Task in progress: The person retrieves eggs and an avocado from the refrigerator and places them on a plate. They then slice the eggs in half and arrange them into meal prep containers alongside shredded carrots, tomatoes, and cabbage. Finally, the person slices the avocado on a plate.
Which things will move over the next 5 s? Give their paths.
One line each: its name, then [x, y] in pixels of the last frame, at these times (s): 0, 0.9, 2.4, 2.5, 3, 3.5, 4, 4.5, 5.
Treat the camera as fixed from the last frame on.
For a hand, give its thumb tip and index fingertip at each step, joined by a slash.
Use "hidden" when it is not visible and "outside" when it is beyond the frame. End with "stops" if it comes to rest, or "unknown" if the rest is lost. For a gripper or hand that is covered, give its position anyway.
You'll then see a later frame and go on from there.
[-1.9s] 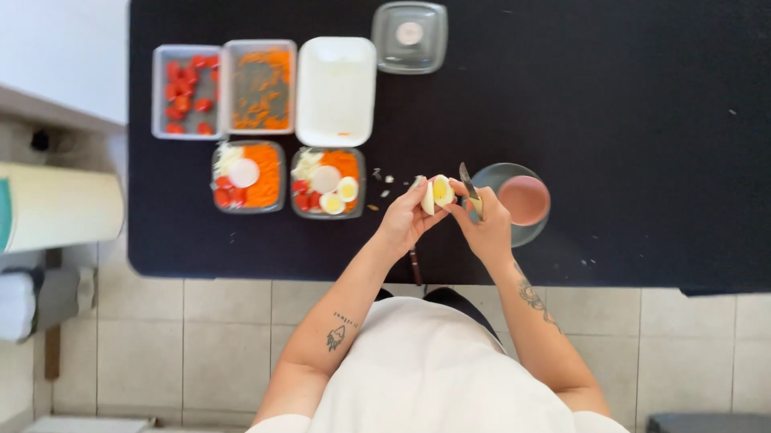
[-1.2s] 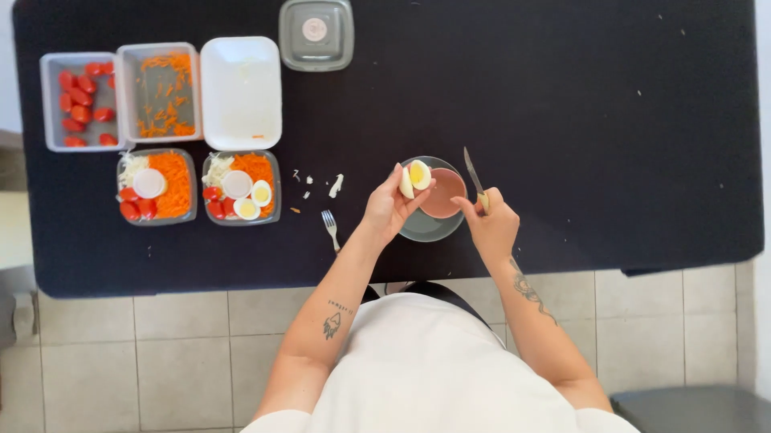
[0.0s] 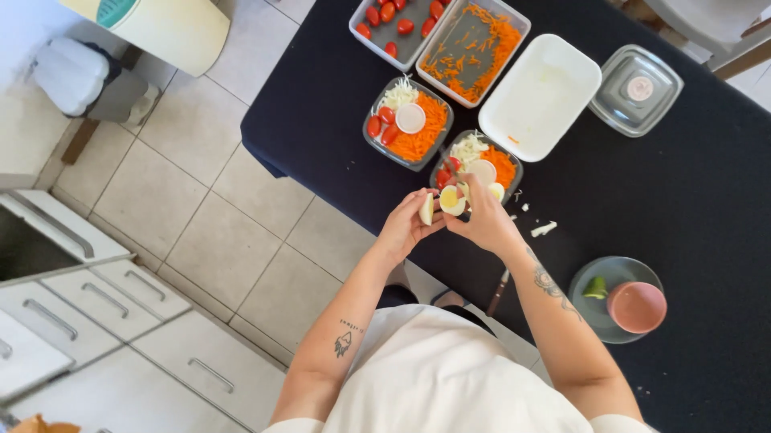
boiled egg half: [452, 200] [423, 139] stops
boiled egg half: [426, 209] [386, 175] [404, 146] stops
small knife with pale handle: [460, 183] [430, 131] [434, 135] [433, 136] [438, 184] [566, 297] [707, 373] [675, 297] outside
small pink bowl: [637, 307] [637, 307] [637, 307] [637, 307] [637, 307] [637, 307] [637, 307] [639, 310] [714, 317]
left hand: [425, 190]/[437, 189] [366, 157]/[386, 159] [391, 144]/[391, 137] [392, 143]/[393, 135] [355, 180]/[360, 200] [476, 246]/[479, 224] [571, 332]/[575, 311] [542, 336]/[541, 322] [508, 354]/[488, 339]
right hand: [445, 224]/[457, 186] [406, 150]/[431, 130] [420, 161]/[433, 125] [422, 159]/[432, 129] [421, 197]/[438, 197] [548, 303]/[557, 306] [673, 368]/[687, 383] [656, 313]/[679, 315] [737, 334]/[759, 346]

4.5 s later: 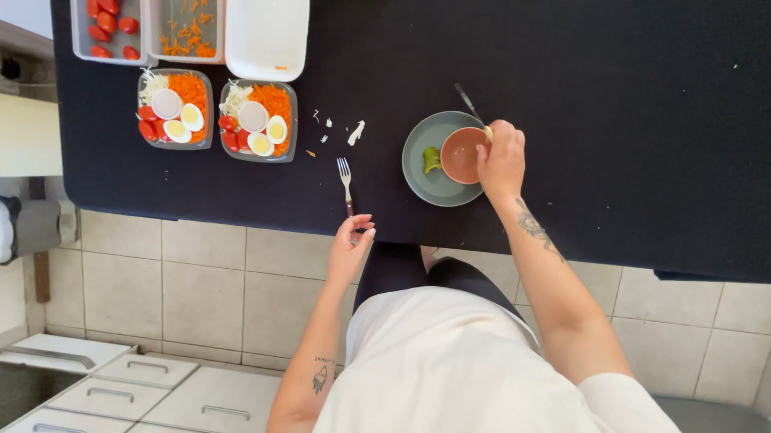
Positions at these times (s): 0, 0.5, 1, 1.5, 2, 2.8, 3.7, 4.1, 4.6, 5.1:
small knife with pale handle: [482, 123] [594, 98] [603, 128] [493, 179] [520, 191] [493, 139] [466, 94] stops
small pink bowl: [466, 155] [532, 120] [543, 133] stops
gray-green plate: [447, 159] [447, 159] [450, 157] [450, 156] [449, 157] [433, 75] [432, 66] stops
sliced avocado piece: [431, 159] [431, 159] [431, 159] [431, 159] [431, 159] [431, 159] [422, 71] stops
left hand: [372, 230]/[369, 217] [370, 263]/[361, 259] [414, 195]/[405, 185] [417, 190]/[412, 178] [416, 186]/[407, 173] [387, 85]/[383, 104] [410, 82]/[402, 75] [412, 82]/[404, 75] [410, 85]/[405, 75] [414, 83]/[410, 74]
right hand: [481, 148]/[490, 137] [558, 123]/[574, 123] [578, 134]/[589, 151] [502, 184]/[496, 191] [529, 201]/[523, 188] [506, 154]/[499, 140] [471, 104]/[471, 90] [474, 105]/[473, 90] stops

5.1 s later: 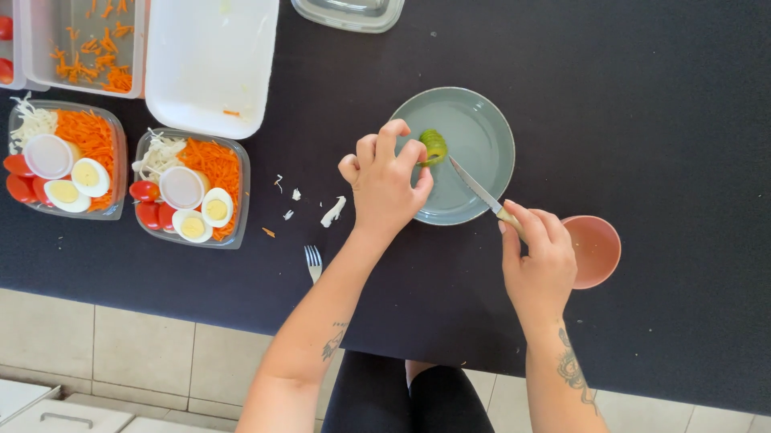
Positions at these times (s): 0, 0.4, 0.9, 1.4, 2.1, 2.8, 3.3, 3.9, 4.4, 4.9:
small knife with pale handle: [496, 208] [501, 208] [515, 210] [505, 204] [493, 193] [494, 194] [504, 203] [507, 211] [500, 214] [491, 211]
curved avocado slice: hidden [452, 170] [452, 170] [450, 171] [449, 172] [449, 170] [448, 171] [448, 172] [438, 172] [431, 173]
left hand: [419, 172]/[416, 163] [438, 168]/[435, 161] [443, 185]/[450, 154] [439, 192]/[432, 167] [438, 190]/[431, 182] [443, 187]/[433, 180] [443, 189]/[432, 181] [438, 195]/[430, 181] [436, 184]/[428, 170] [426, 179]/[421, 175]
right hand: [506, 221]/[507, 203] [512, 223]/[515, 206] [525, 224]/[530, 208] [515, 226]/[518, 210] [523, 215]/[506, 204] [507, 215]/[502, 204] [516, 218]/[514, 207] [520, 221]/[517, 212] [513, 223]/[509, 209] [504, 223]/[498, 209]

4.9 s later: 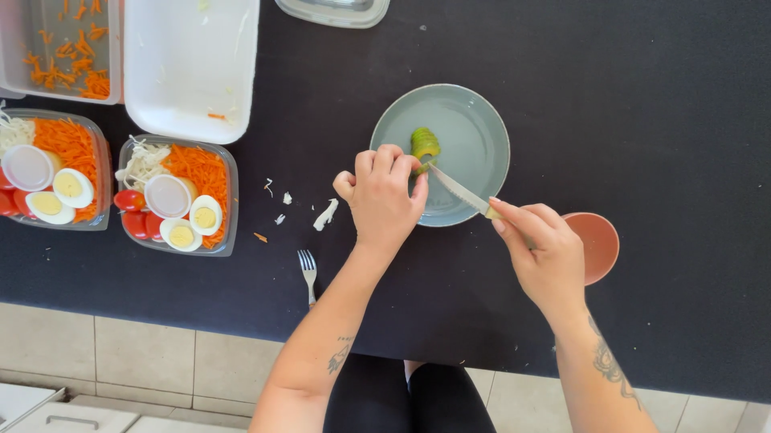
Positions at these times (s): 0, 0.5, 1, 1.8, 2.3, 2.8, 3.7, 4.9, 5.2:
small knife with pale handle: [483, 207] [490, 204] [488, 204] [489, 204] [489, 205] [491, 206] [575, 230] [489, 207] [482, 209]
right hand: [496, 219]/[490, 205] [501, 214]/[495, 201] [501, 214]/[496, 201] [501, 213]/[496, 201] [501, 215]/[496, 205] [506, 214]/[499, 205] [595, 247]/[595, 227] [500, 218]/[495, 203] [494, 220]/[488, 204]

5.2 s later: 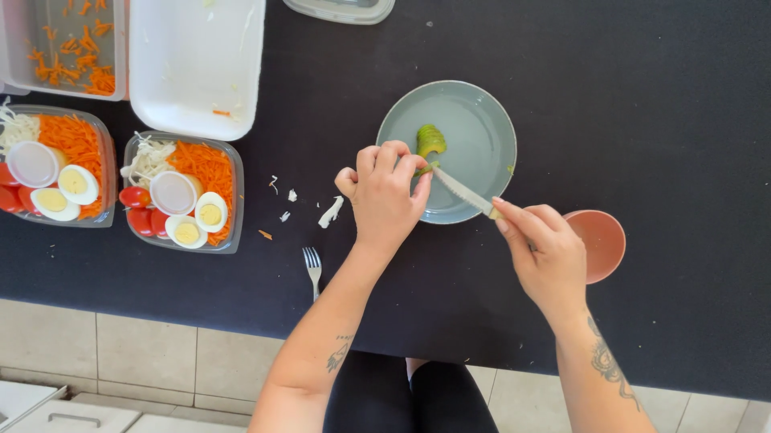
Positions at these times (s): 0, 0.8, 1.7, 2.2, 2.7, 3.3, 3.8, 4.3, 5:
small knife with pale handle: [487, 208] [485, 209] [482, 211] [482, 209] [483, 211] [488, 208] [569, 213] [568, 227] [506, 216]
left hand: [423, 172]/[418, 170] [420, 173]/[419, 169] [419, 175]/[418, 169] [420, 175]/[417, 170] [420, 176]/[417, 170] [419, 176]/[416, 173] [418, 173]/[418, 175] [411, 176]/[419, 181] [418, 196]/[413, 185]
right hand: [498, 219]/[493, 203] [498, 218]/[492, 204] [497, 221]/[491, 208] [498, 219]/[493, 207] [496, 221]/[490, 207] [501, 219]/[494, 203] [588, 224]/[581, 207] [585, 242]/[583, 224] [521, 231]/[516, 215]

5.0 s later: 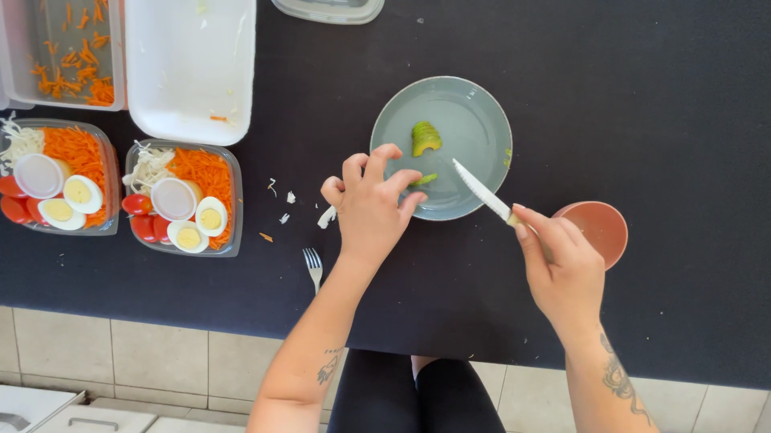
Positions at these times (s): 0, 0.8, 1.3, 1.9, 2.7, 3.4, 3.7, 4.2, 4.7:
small knife with pale handle: [504, 212] [501, 210] [494, 180] [521, 187] [508, 170] [512, 172] [504, 170] [497, 169] [496, 168]
left hand: [417, 194]/[411, 183] [411, 189]/[402, 174] [412, 187]/[405, 179] [423, 201]/[416, 191] [416, 159]/[406, 155] [410, 163]/[404, 147] [408, 161]/[404, 142] [414, 156]/[405, 143] [416, 158]/[418, 150]
right hand: [520, 226]/[514, 210] [515, 221]/[518, 207] [511, 180]/[506, 174] [542, 184]/[536, 181] [523, 175]/[525, 169] [526, 178]/[529, 171] [518, 174]/[516, 169] [510, 175]/[509, 167] [509, 170]/[510, 164]

